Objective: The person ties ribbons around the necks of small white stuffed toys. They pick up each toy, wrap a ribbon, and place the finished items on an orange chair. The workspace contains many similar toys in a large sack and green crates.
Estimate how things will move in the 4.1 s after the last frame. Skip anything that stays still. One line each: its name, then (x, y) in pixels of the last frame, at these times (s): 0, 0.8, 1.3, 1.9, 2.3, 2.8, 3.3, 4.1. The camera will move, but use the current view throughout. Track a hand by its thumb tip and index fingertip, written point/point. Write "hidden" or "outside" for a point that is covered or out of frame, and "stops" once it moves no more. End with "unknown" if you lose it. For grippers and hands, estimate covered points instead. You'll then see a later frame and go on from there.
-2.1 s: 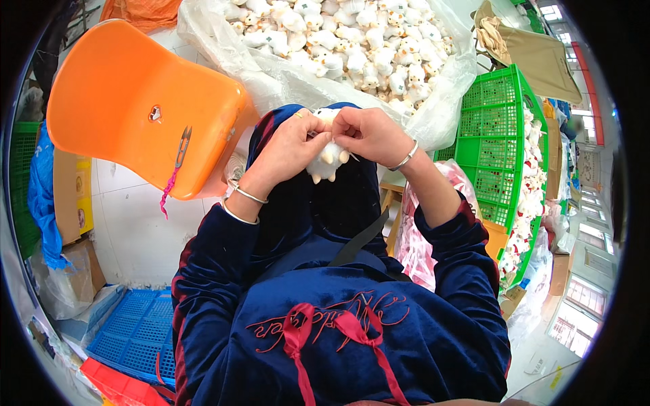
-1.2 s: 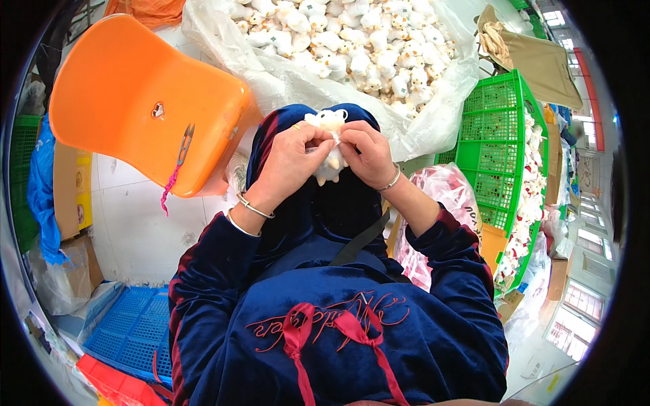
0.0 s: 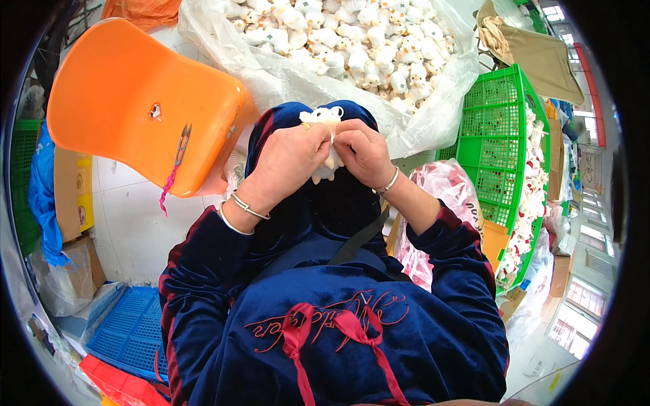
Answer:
pale pink ribbon: (332, 136) (330, 138) (331, 144) (334, 145) (341, 144) (344, 147) (339, 149) (328, 153)
left hand: (327, 143)/(322, 139) (325, 141)/(321, 138) (323, 145)/(317, 144) (319, 138)/(318, 147) (333, 146)/(324, 154) (336, 157)/(324, 161) (334, 163)/(329, 160) (324, 163)/(318, 154)
right hand: (336, 140)/(340, 139) (335, 143)/(339, 137) (341, 149)/(345, 146) (353, 151)/(358, 143) (359, 155)/(355, 146) (366, 149)/(360, 144) (344, 149)/(349, 149) (332, 164)/(340, 161)

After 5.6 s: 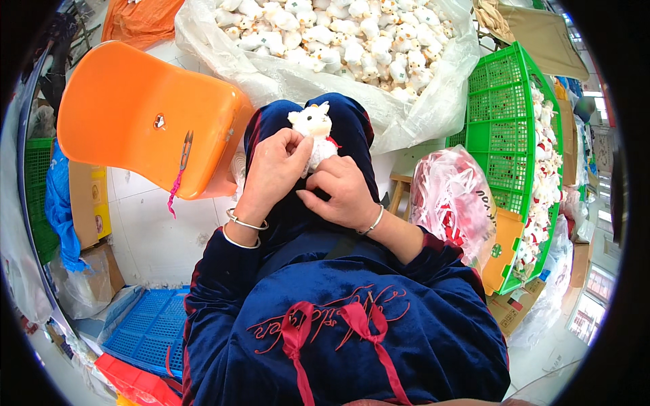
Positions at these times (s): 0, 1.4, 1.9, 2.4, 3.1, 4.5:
left hand: (310, 141)/(302, 148) (312, 150)/(306, 154) (309, 162)/(299, 165) (305, 153)/(303, 156) (308, 147)/(306, 152) (310, 139)/(310, 151)
right hand: (304, 194)/(316, 189) (326, 138)/(327, 145) (327, 141)/(329, 144) (323, 141)/(326, 146) (324, 140)/(325, 145) (334, 151)/(337, 147)

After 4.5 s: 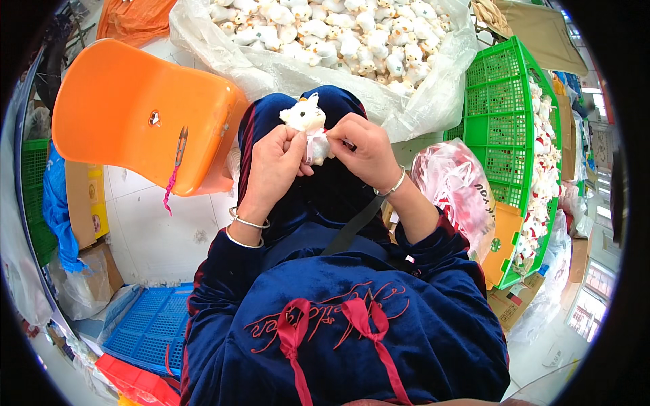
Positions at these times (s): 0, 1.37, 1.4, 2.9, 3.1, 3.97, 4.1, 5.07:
left hand: (305, 132)/(306, 144) (310, 139)/(308, 149) (310, 139)/(308, 149) (306, 145)/(303, 154) (311, 148)/(305, 152) (311, 150)/(302, 152) (311, 153)/(298, 150) (312, 153)/(304, 131)
right hand: (331, 144)/(333, 139) (327, 146)/(328, 142) (327, 143)/(329, 137) (339, 126)/(336, 149) (329, 135)/(332, 158) (321, 131)/(322, 135) (321, 130)/(322, 134) (341, 120)/(330, 138)

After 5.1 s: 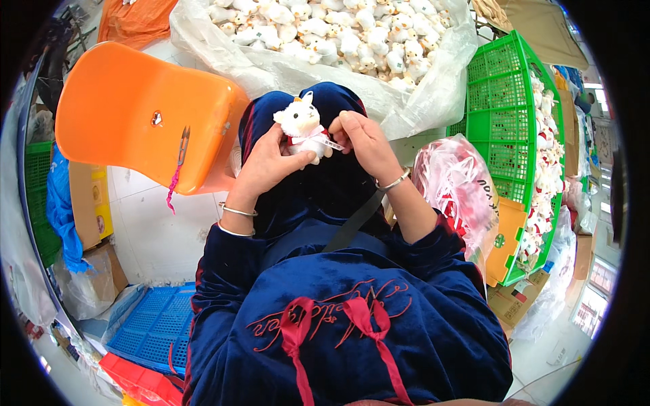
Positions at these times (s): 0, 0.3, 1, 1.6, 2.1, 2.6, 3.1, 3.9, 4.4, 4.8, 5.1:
white stuffed toy with red trim: (304, 130) (305, 133) (334, 127) hidden hidden hidden hidden hidden hidden hidden hidden
pale pink ribbon: (312, 139) (310, 142) (332, 139) hidden hidden hidden hidden hidden hidden hidden hidden
bunch of white stuffed toys: hidden hidden hidden hidden hidden hidden (307, 52) (318, 38) (177, 36) (169, 113) (162, 113)
left hand: (312, 150)/(304, 128) (301, 137)/(302, 132) (306, 130)/(309, 108) (178, 128)/(164, 116) (195, 154)/(187, 146) (230, 87)/(221, 74) (303, 67)/(279, 54) (317, 48)/(301, 37) (187, 63)/(153, 53) (170, 131)/(153, 134) (154, 130)/(139, 128)
right hand: (340, 116)/(330, 134) (331, 134)/(328, 152) (332, 151)/(343, 117) (449, 158)/(443, 157) (408, 138)/(403, 138) (364, 80)/(364, 85) (316, 62)/(332, 56) (319, 59)/(332, 47) (208, 62)/(210, 23) (202, 113)/(202, 82) (303, 36)/(306, 37)

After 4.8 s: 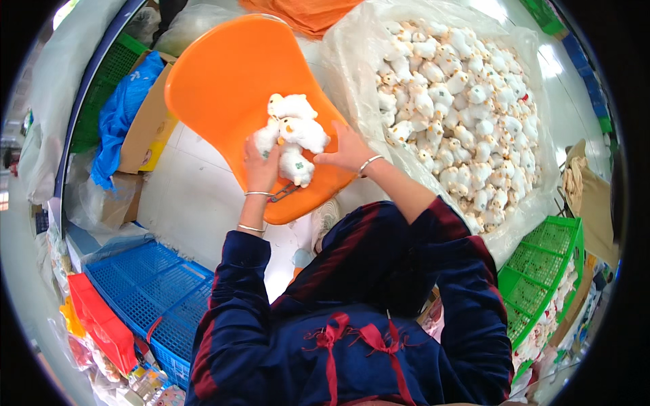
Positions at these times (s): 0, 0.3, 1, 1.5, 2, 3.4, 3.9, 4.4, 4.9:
bunch of white stuffed toys: hidden hidden (404, 184) (394, 178) (409, 177) (287, 138) (297, 141) (299, 155) (292, 155)
left hand: (277, 148)/(256, 135) (275, 151)/(258, 133) (363, 192)/(358, 188) (399, 164)/(386, 147) (416, 165)/(405, 157) (263, 129)/(244, 119) (260, 132)/(254, 123) (228, 149)/(225, 144) (229, 156)/(229, 148)
right hand: (320, 158)/(333, 126) (434, 141)/(433, 141) (389, 229)/(389, 235) (411, 176)/(422, 182) (423, 166)/(424, 160) (314, 140)/(326, 112) (357, 128)/(358, 108) (348, 147)/(365, 127) (326, 120)/(324, 106)

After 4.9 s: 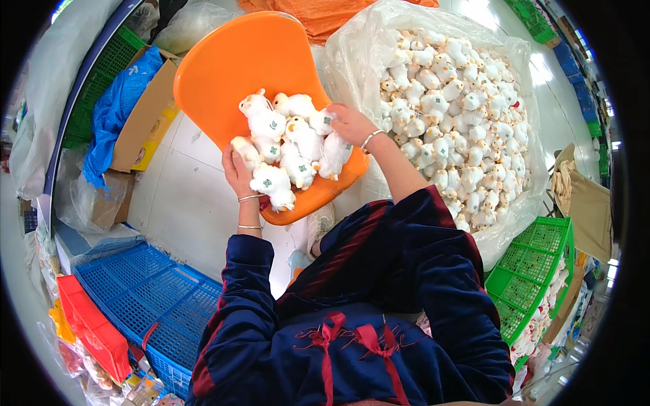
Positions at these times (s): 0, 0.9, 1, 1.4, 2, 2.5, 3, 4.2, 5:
bunch of white stuffed toys: hidden hidden (460, 223) (441, 219) (449, 237) (453, 235) (421, 221) (321, 120) (293, 108)
white stuffed toy: hidden hidden hidden hidden (414, 211) (408, 236) hidden (286, 187) (262, 182)
left hand: (231, 154)/(231, 146) (233, 170)/(222, 156) (215, 166)/(207, 155) (357, 106)/(354, 89) (413, 221)/(411, 201) (408, 237)/(409, 229) (399, 248)/(400, 247) (295, 187)/(280, 170) (259, 179)/(254, 163)
right hand: (331, 122)/(328, 108) (467, 176)/(464, 178) (473, 192)/(470, 193) (435, 203)/(448, 209) (445, 230)/(442, 235) (453, 232)/(452, 230) (414, 218)/(419, 211) (329, 134)/(318, 109) (280, 71)/(291, 66)

